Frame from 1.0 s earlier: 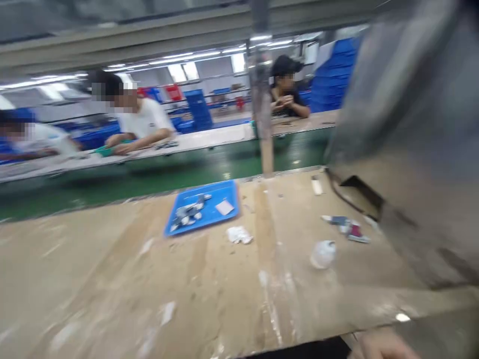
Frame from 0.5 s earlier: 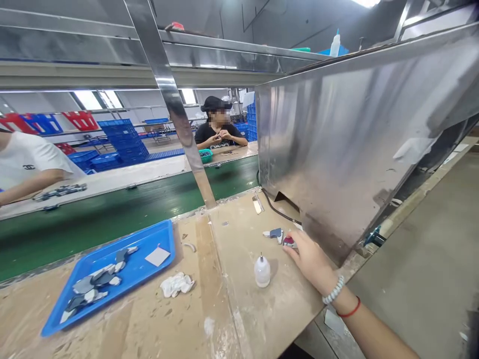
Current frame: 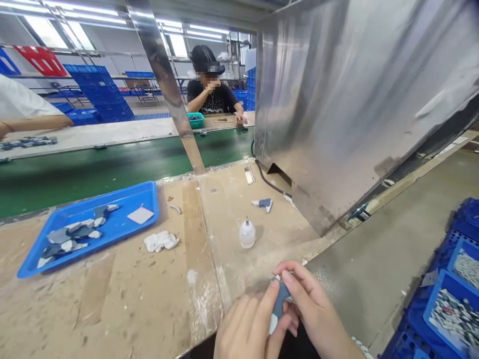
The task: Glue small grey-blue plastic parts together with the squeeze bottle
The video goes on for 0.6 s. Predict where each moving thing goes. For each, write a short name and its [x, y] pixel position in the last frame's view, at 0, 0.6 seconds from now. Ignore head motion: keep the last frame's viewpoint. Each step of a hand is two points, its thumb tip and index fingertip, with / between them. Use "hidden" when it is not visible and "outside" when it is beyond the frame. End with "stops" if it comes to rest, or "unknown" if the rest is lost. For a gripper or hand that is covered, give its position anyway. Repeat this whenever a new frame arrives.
grey-blue and white plastic part: [278, 299] [272, 342]
left hand: [283, 319]/[276, 285] outside/[256, 327]
right hand: [281, 272]/[273, 279] [275, 309]/outside

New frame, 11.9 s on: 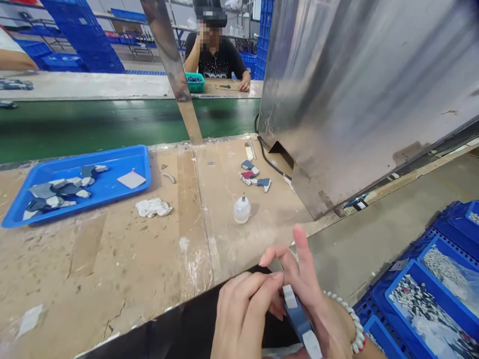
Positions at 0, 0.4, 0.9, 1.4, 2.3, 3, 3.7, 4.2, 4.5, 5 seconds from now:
translucent squeeze glue bottle: [242, 209] [242, 209] [242, 209] [242, 209] [240, 214] [241, 223] [238, 229] [241, 223] [258, 226] [244, 246]
grey-blue and white plastic part: [299, 319] [282, 358] [265, 349] [263, 331] [193, 268] [197, 263] [198, 263] [199, 268] stops
right hand: [273, 306]/[266, 234] outside/[274, 268] outside/[255, 307] outside/[256, 297] [234, 222]/[247, 194] [230, 233]/[241, 214] [229, 243]/[239, 222] [246, 224]/[248, 217] [259, 224]/[260, 219] [236, 245]/[245, 241]

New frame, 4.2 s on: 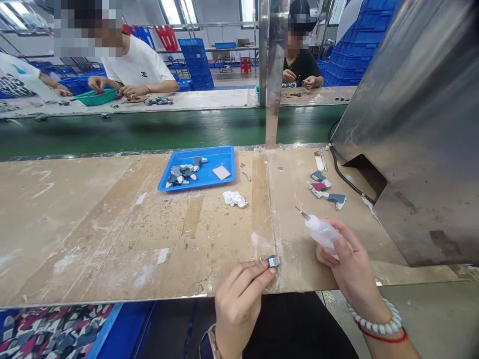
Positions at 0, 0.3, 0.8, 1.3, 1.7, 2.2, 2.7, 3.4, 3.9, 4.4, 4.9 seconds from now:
translucent squeeze glue bottle: [323, 234] [344, 245] [325, 264] [325, 264] [327, 263] [333, 253] [330, 253] [326, 263] [316, 265] stops
grey-blue and white plastic part: [272, 262] [274, 263] [273, 263] [274, 262] [274, 262] [280, 272] [285, 270] [282, 267] [280, 264] stops
left hand: [265, 274]/[277, 274] [264, 276]/[277, 275] [263, 280]/[276, 275] [263, 278]/[276, 274] [264, 278]/[276, 274] [278, 282]/[285, 280] [284, 278]/[284, 273] [277, 274]/[283, 280] [272, 267]/[277, 278] stops
right hand: [328, 237]/[323, 229] [344, 242]/[339, 236] [313, 255]/[318, 254] [313, 252]/[317, 255] [319, 253]/[323, 252] [331, 245]/[329, 240] [331, 241]/[329, 239] [323, 251]/[329, 251] [315, 256]/[324, 256] stops

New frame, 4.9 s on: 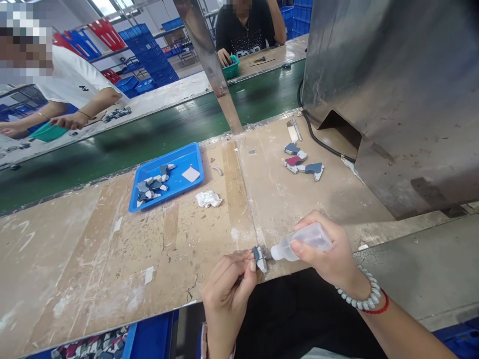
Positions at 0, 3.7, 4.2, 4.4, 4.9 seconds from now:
translucent squeeze glue bottle: [303, 242] [283, 220] stops
grey-blue and white plastic part: [259, 257] hidden hidden hidden [241, 253]

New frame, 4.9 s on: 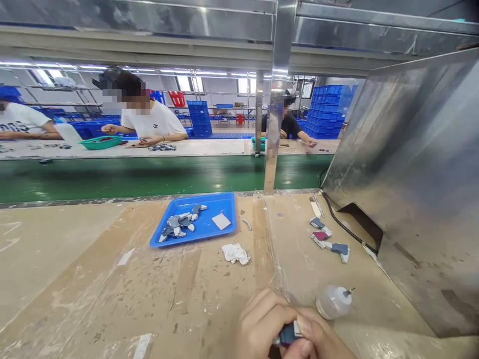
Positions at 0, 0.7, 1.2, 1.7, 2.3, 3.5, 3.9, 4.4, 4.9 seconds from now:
left hand: [312, 350]/[302, 326] [309, 340]/[308, 332] stops
right hand: [293, 325]/[279, 330] [295, 314]/[297, 356] [294, 315]/[295, 355] [295, 316]/[294, 354] [294, 316]/[294, 354] [297, 318]/[291, 351] [295, 317]/[289, 345] [296, 318]/[292, 351] [295, 317]/[292, 350]

